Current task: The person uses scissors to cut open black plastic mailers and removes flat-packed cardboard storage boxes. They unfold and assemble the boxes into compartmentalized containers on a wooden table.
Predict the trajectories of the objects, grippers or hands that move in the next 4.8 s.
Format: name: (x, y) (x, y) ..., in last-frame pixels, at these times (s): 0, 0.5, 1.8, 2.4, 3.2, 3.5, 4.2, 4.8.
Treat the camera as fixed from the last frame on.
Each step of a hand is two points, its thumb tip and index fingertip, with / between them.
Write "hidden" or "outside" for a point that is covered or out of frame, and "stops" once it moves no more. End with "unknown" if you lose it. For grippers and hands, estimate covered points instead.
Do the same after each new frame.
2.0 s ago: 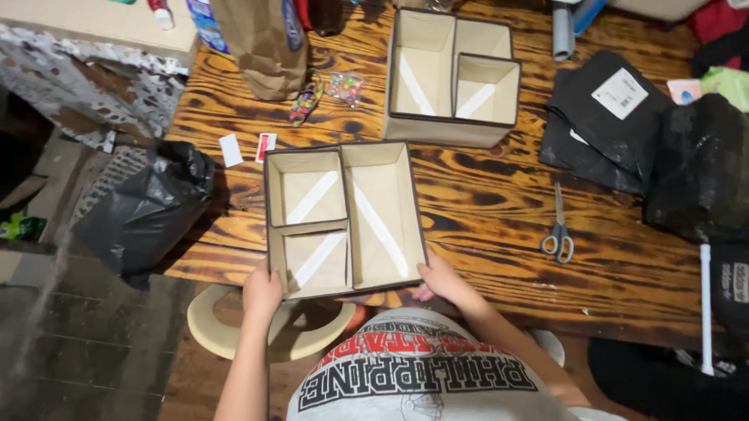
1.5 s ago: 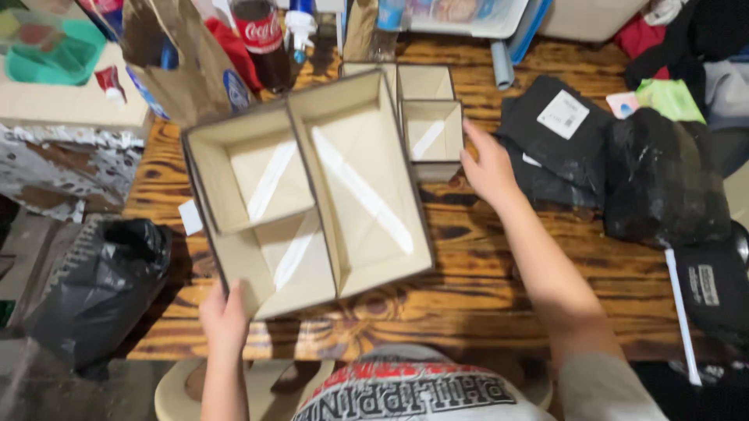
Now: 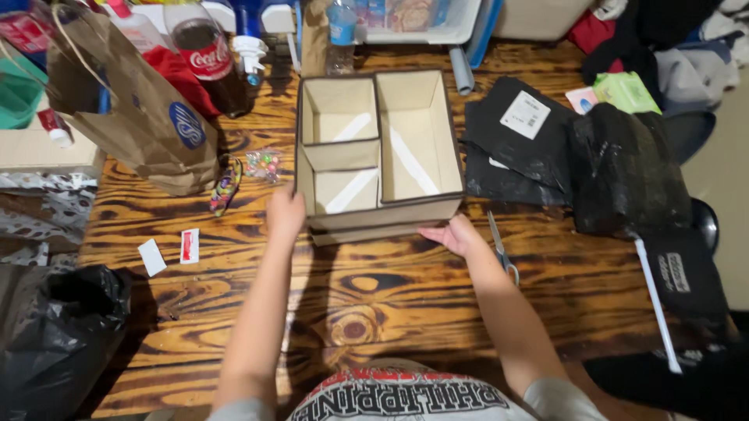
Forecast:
beige three-compartment storage box: (377, 150) (405, 133) (425, 42) stops
beige three-compartment storage box: (377, 233) (397, 218) (415, 115) stops
black plastic mailer: (521, 129) (521, 129) (521, 129) (521, 129) (559, 146) (460, 245) (413, 262) (389, 258)
left hand: (299, 194)/(298, 183) (323, 191)/(338, 194) (369, 283)/(365, 241) (364, 308)/(368, 257) (414, 252)/(399, 232) (380, 265)/(378, 252) (358, 218)/(358, 214) (314, 247)/(306, 240)
right hand: (441, 206)/(429, 209) (456, 207)/(446, 201) (475, 270)/(485, 249) (483, 173)/(482, 158) (686, 105)/(685, 85) (538, 202)/(529, 190) (465, 239)/(458, 220) (478, 220)/(475, 216)

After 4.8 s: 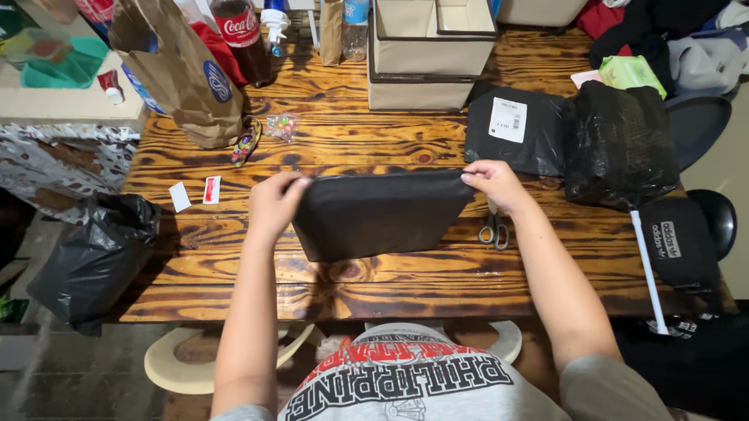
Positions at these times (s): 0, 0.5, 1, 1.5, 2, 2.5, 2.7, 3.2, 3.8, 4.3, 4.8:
black plastic mailer: (380, 213) (370, 214) (360, 218) (359, 211) (356, 216) (353, 212) (363, 207) (375, 209) (386, 212) (386, 208) (383, 213)
black plastic mailer: (518, 131) (518, 131) (518, 131) (526, 120) (592, 82) (543, 120) stops
gray-handled scissors: (493, 222) (493, 222) (493, 222) (493, 222) (493, 222) (478, 222) (494, 231) (536, 214) (515, 201) (491, 197) (481, 196)
left hand: (309, 183)/(303, 179) (437, 194)/(435, 194) (441, 207)/(433, 204) (442, 202)/(432, 199) (439, 206)/(433, 203) (444, 201)/(437, 195) (453, 193)/(450, 188) (469, 191)/(466, 187) (471, 192)/(471, 188) (471, 195)/(471, 186) (413, 195)/(415, 188)
right hand: (462, 178)/(460, 175) (496, 203)/(494, 203) (476, 172)/(470, 166) (471, 164)/(464, 153) (652, 71)/(654, 69) (474, 240)/(487, 235) (490, 241)/(498, 247) (555, 254)/(567, 210) (522, 227)/(544, 198) (495, 226)/(515, 195) (492, 224)/(511, 195)

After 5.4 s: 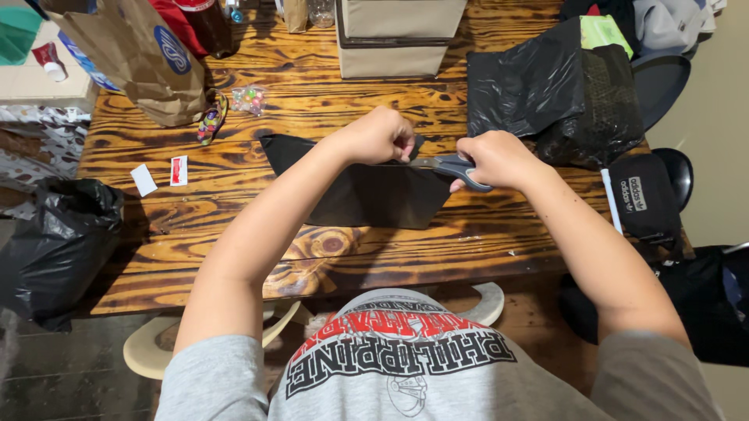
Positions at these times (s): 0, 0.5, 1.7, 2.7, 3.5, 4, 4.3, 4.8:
black plastic mailer: (369, 189) (367, 189) (358, 193) (366, 199) (379, 208) (352, 202) (369, 193) (330, 169)
gray-handled scissors: (442, 165) (394, 158) (328, 159) (374, 125) (433, 189) stops
left hand: (403, 160)/(405, 154) (393, 158)/(398, 125) (342, 148)/(341, 139) (302, 193)/(299, 184) (306, 194)/(303, 187) (309, 197)/(302, 191) (307, 193)/(303, 187) (265, 212)/(282, 202)
right hand: (449, 192)/(465, 158) (408, 187)/(425, 151) (358, 185)/(371, 149) (390, 145)/(402, 130) (451, 144)/(447, 136) (350, 209)/(360, 186) (362, 200)/(356, 191) (373, 154)/(364, 157)

